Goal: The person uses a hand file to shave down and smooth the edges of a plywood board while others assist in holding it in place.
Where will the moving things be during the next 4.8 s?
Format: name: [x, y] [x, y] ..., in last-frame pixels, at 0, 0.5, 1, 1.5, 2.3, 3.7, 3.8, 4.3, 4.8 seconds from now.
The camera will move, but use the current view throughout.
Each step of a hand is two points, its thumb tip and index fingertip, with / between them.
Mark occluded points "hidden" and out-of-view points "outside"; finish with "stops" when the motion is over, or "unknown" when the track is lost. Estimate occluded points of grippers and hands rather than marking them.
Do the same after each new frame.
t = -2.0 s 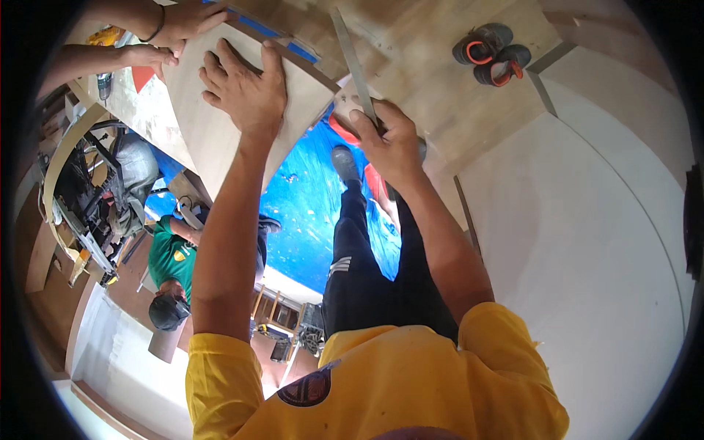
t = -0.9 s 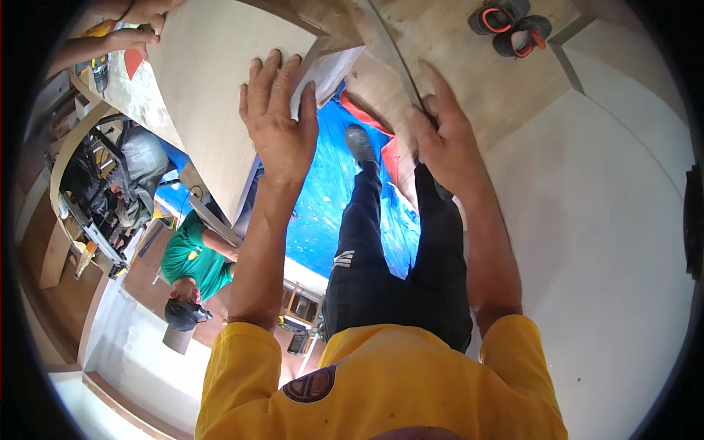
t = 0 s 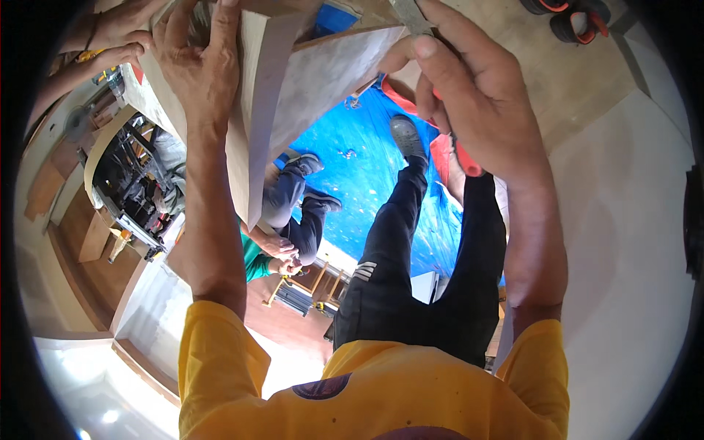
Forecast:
metal hand file with red and black handle: [424, 35] [383, 39] [338, 57] [328, 46] [267, 28] [330, 83] [329, 83] [311, 70] [295, 89]
curved triangular plywood board: [244, 99] [242, 90] [242, 98] [247, 91] [245, 106] [233, 125] stops
right hand: [412, 48]/outside [372, 65]/[358, 11] [359, 93]/[330, 46] [365, 94]/[328, 47] [338, 86]/[297, 38] [346, 139]/[343, 93] [348, 139]/[343, 93] [333, 135]/[325, 86] [322, 145]/[313, 104]

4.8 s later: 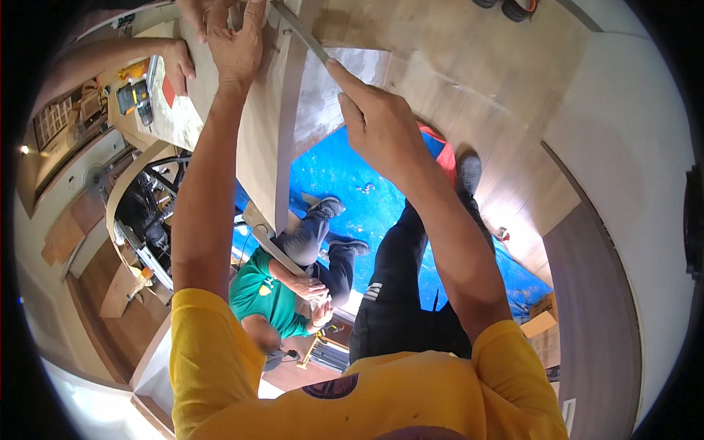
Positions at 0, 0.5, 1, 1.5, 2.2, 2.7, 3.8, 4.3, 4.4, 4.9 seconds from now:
metal hand file with red and black handle: [319, 52] [329, 65] [311, 85] [287, 86] [274, 104] [295, 141] [293, 174] [293, 186] [292, 186] [390, 233]
curved triangular plywood board: [264, 110] [266, 123] [263, 123] [266, 133] [266, 140] [269, 157] [268, 161] [274, 183] [273, 176] [251, 163]
left hand: outside [290, 4]/outside [285, 31]/[252, 5] [268, 31]/[240, 13] [256, 55]/[236, 38] [272, 94]/[244, 73] [277, 134]/[232, 115] [273, 144]/[242, 127] [272, 141]/[237, 126] [279, 178]/[268, 166]
right hand: [344, 97]/[334, 62] [341, 110]/[330, 73] [329, 127]/[323, 93] [312, 125]/[305, 91] [299, 142]/[289, 114] [308, 178]/[300, 150] [314, 208]/[303, 183] [310, 213]/[299, 192] [315, 215]/[306, 191] [393, 256]/[395, 234]

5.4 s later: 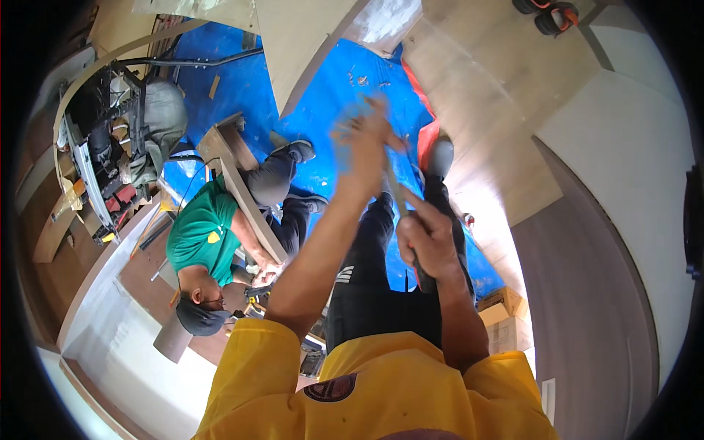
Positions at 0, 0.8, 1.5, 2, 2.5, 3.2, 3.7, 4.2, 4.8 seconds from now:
metal hand file with red and black handle: [399, 203] [345, 65] [317, 52] [331, 85] [319, 85] [293, 94] [300, 117] [281, 104] [372, 143]
curved triangular plywood board: [299, 38] [297, 62] [292, 60] [300, 75] [294, 75] [297, 78] [298, 89] [293, 89] [291, 78]
left hand: [375, 98]/[385, 104] [341, 4]/outside outside [319, 24]/[275, 6] [294, 31]/[285, 24] [284, 46]/[283, 72] [295, 69]/[289, 89] [273, 62]/[282, 75] [292, 101]/[291, 93]
right hand: [397, 220]/[395, 185] [346, 106]/[352, 73] [327, 94]/[329, 64] [330, 128]/[332, 96] [318, 123]/[321, 93] [303, 133]/[300, 105] [305, 157]/[307, 126] [290, 148]/[289, 117] [374, 167]/[380, 148]

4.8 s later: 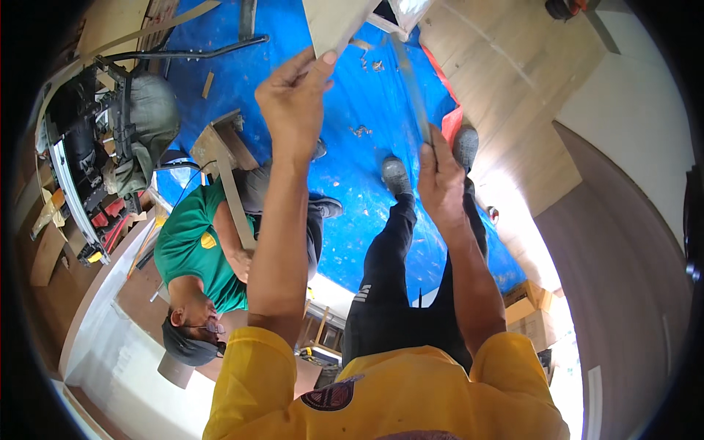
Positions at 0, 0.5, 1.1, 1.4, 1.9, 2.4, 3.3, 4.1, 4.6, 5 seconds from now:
metal hand file with red and black handle: [422, 119] [367, 94] outside outside outside outside [472, 21] outside outside hidden
curved triangular plywood board: [336, 20] [341, 7] [341, 7] [341, 7] outside outside outside outside outside outside
left hand: [329, 56]/[321, 52] [304, 124]/[284, 116] [284, 77]/[288, 80] [269, 52]/[274, 54] outside outside outside outside outside [402, 15]/outside
right hand: [426, 148]/[432, 125] [386, 107]/[385, 86] [420, 45]/[418, 30] [433, 32]/[434, 19] outside outside [483, 27]/[480, 20] outside outside/[506, 4] unknown

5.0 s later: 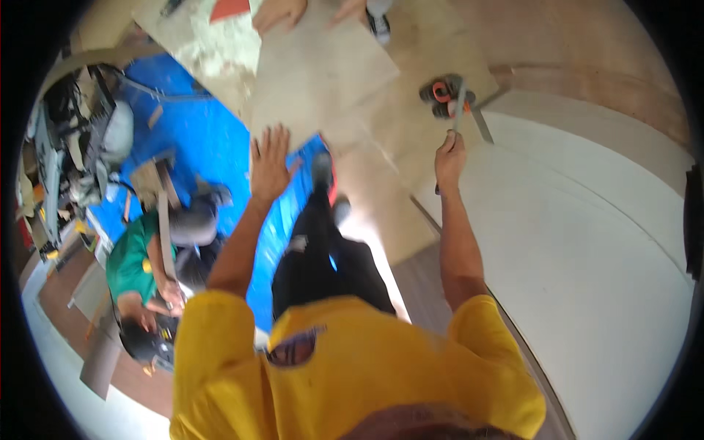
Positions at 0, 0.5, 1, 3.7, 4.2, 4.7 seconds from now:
metal hand file with red and black handle: [455, 123] [425, 288] [441, 232] [397, 241] [397, 240] [403, 240]
curved triangular plywood board: [313, 77] [436, 80] stops
left hand: [298, 154]/[288, 127] [381, 85]/[396, 62] [238, 268]/[234, 266] unknown
right hand: [447, 135]/[444, 138] [422, 295]/[419, 296] [438, 240]/[435, 241] [395, 255]/[397, 252] [394, 252]/[398, 250] [399, 255]/[403, 250]

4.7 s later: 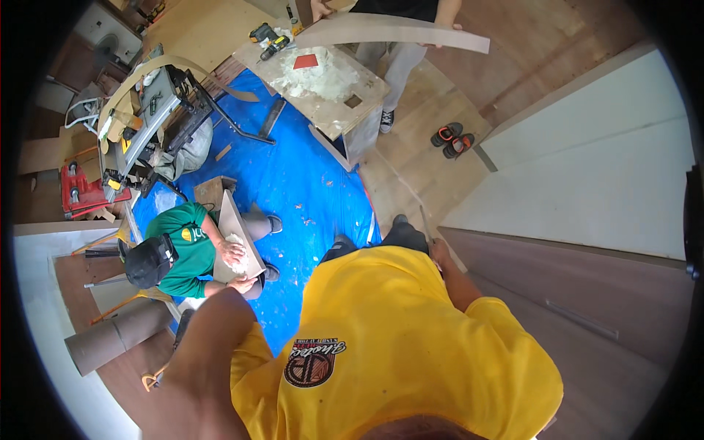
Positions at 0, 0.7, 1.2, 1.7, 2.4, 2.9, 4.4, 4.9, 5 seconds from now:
metal hand file with red and black handle: [428, 229] [467, 82] [432, 113] [413, 106] [415, 106] [417, 95] [428, 89] [409, 100] [407, 100]
curved triangular plywood board: [391, 31] [391, 31] [391, 31] [391, 31] [389, 53] [395, 59] [383, 66] [345, 90] [341, 86]
right hand: [427, 241]/[430, 241] [457, 84]/[453, 82] [427, 107]/[426, 111] [417, 76]/[414, 81] [406, 84]/[406, 85] [405, 87]/[403, 86] [426, 85]/[429, 81] [408, 107]/[411, 99] [406, 108]/[409, 99]

